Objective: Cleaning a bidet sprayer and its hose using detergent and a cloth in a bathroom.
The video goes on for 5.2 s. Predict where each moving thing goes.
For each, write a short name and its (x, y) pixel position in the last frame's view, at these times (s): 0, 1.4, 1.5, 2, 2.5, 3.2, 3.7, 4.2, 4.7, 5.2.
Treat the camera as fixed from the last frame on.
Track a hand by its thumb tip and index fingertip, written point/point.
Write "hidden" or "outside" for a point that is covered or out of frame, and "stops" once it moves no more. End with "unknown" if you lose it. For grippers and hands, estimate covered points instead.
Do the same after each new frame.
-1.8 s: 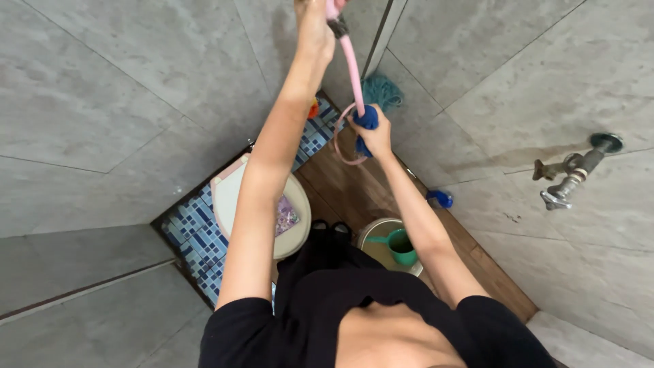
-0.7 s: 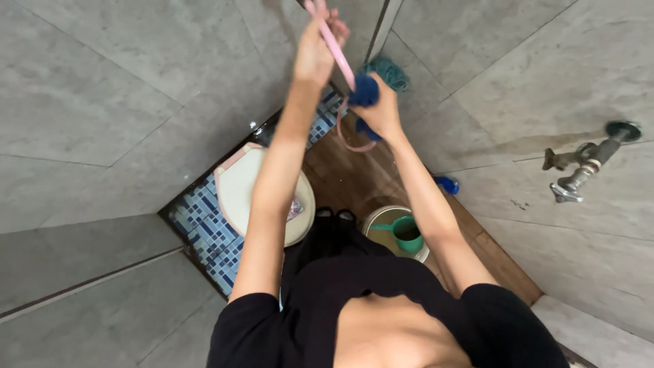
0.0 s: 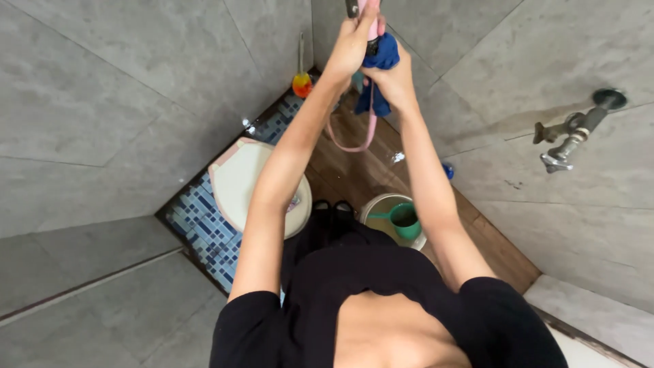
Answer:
pink bidet sprayer with hose: (372, 114) (344, 92) (345, 101) (333, 132) (346, 122) (360, 94) (378, 118) (367, 108) (365, 115) (380, 118)
blue cloth: (380, 61) (388, 123) (384, 118) (362, 125) (361, 106) (389, 112) (382, 95) (376, 96) (372, 100) (388, 93)
left hand: (374, 4)/(380, 31) (222, 25)/(238, 30) (231, 51)/(249, 54) (311, 152)/(301, 155) (345, 129)/(335, 133) (339, 104)/(338, 124) (361, 126)/(356, 134) (365, 107)/(360, 116) (368, 110)/(363, 116) (362, 137)/(359, 142)
right hand: (361, 66)/(369, 50) (368, 116)/(378, 111) (366, 118)/(374, 110) (370, 125)/(357, 113) (354, 115)/(349, 94) (426, 102)/(396, 94) (401, 81)/(392, 88) (382, 71)/(381, 75) (372, 88)/(372, 86) (397, 69)/(395, 77)

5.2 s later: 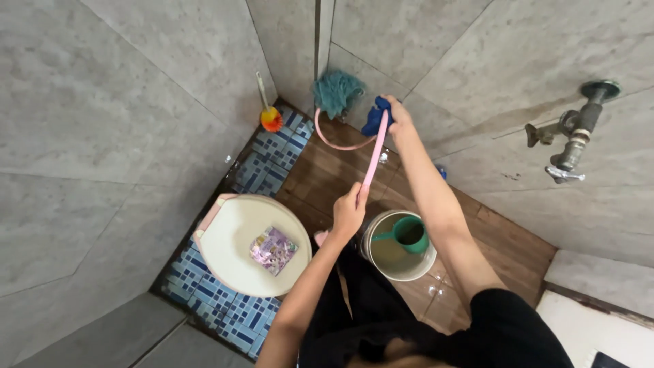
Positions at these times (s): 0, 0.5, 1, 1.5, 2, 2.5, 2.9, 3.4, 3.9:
pink bidet sprayer with hose: (377, 151) (362, 138) (319, 125) (325, 104) (342, 111) (364, 126) (359, 144) (376, 153) (380, 134)
blue cloth: (376, 118) (370, 118) (333, 106) (353, 107) (355, 102) (351, 119) (353, 134) (372, 127) (373, 123)
left hand: (366, 186)/(364, 189) (369, 135)/(367, 141) (329, 121)/(321, 127) (316, 116)/(313, 126) (331, 123)/(332, 131) (360, 134)/(355, 145) (353, 156)/(348, 164) (367, 182)/(360, 189) (376, 154)/(381, 163)
right hand: (380, 91)/(379, 99) (361, 115)/(367, 108) (339, 91)/(340, 92) (355, 83)/(355, 85) (368, 82)/(363, 82) (386, 98)/(378, 96) (371, 112)/(369, 112) (383, 106)/(377, 112) (388, 95)/(381, 104)

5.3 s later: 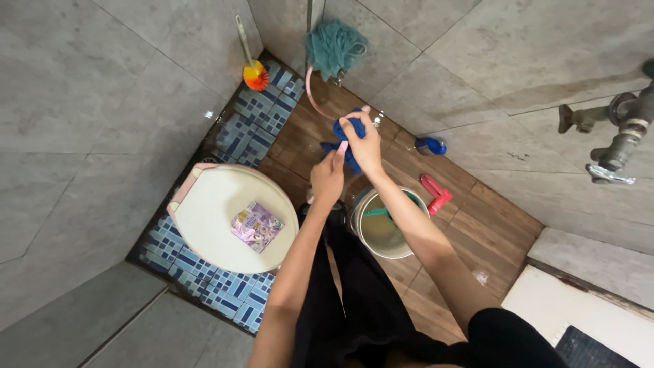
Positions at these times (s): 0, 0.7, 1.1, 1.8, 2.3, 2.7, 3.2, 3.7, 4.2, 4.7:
pink bidet sprayer with hose: (342, 147) (310, 119) (316, 98) (315, 107) (296, 96) (290, 97) (292, 96) (302, 101) (309, 113) (313, 122)
blue cloth: (350, 137) (320, 103) (334, 118) (388, 137) (372, 83) (363, 63) (402, 88) (389, 121) (470, 116) (428, 154)
teal mesh bath loofah: (335, 48) (335, 48) (335, 48) (335, 48) (335, 48) (327, 34) (354, 67) (368, 77) (437, 71) (395, 136)
left hand: (342, 150)/(343, 155) (306, 121)/(305, 128) (289, 117)/(292, 132) (277, 130)/(282, 149) (242, 122)/(249, 140) (233, 125)/(241, 141) (240, 123)/(244, 142) (242, 131)/(250, 145) (264, 137)/(268, 157) (266, 146)/(270, 165)
right hand: (345, 119)/(347, 117) (329, 87)/(325, 90) (346, 83)/(338, 84) (394, 104)/(390, 98) (379, 53)/(377, 58) (365, 41)/(364, 43) (392, 69)/(388, 68) (380, 109)/(385, 109) (471, 90)/(475, 91) (422, 130)/(420, 128)

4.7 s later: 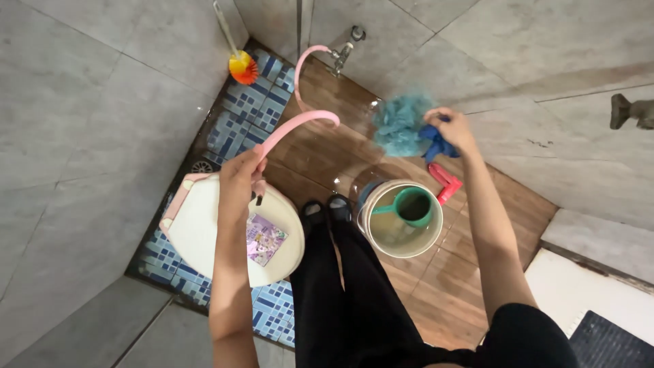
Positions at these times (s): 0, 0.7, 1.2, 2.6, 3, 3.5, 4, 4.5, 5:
pink bidet sprayer with hose: (310, 116) (295, 91) (326, 98) (419, 126) (421, 142) (402, 134) (349, 179) (362, 182) (349, 136)
blue cloth: (437, 142) (356, 81) (418, 128) outside (652, 226) (580, 261) (384, 189) (350, 137) (372, 126)
teal mesh bath loofah: (402, 125) (331, 67) (383, 108) outside (628, 197) stops
left hand: (256, 147)/(262, 168) (229, 123)/(237, 146) (274, 132)/(280, 152) (386, 150)/(386, 166) (401, 167)/(404, 178) (373, 158)/(376, 177) (329, 202)/(326, 205) (347, 243)/(336, 249) (302, 202)/(298, 206)
right hand: (429, 116)/(427, 114) (346, 72)/(346, 70) (409, 104)/(405, 101) outside outside (641, 261)/(608, 243) (416, 164)/(384, 166) (363, 121)/(359, 123) (375, 99)/(370, 102)

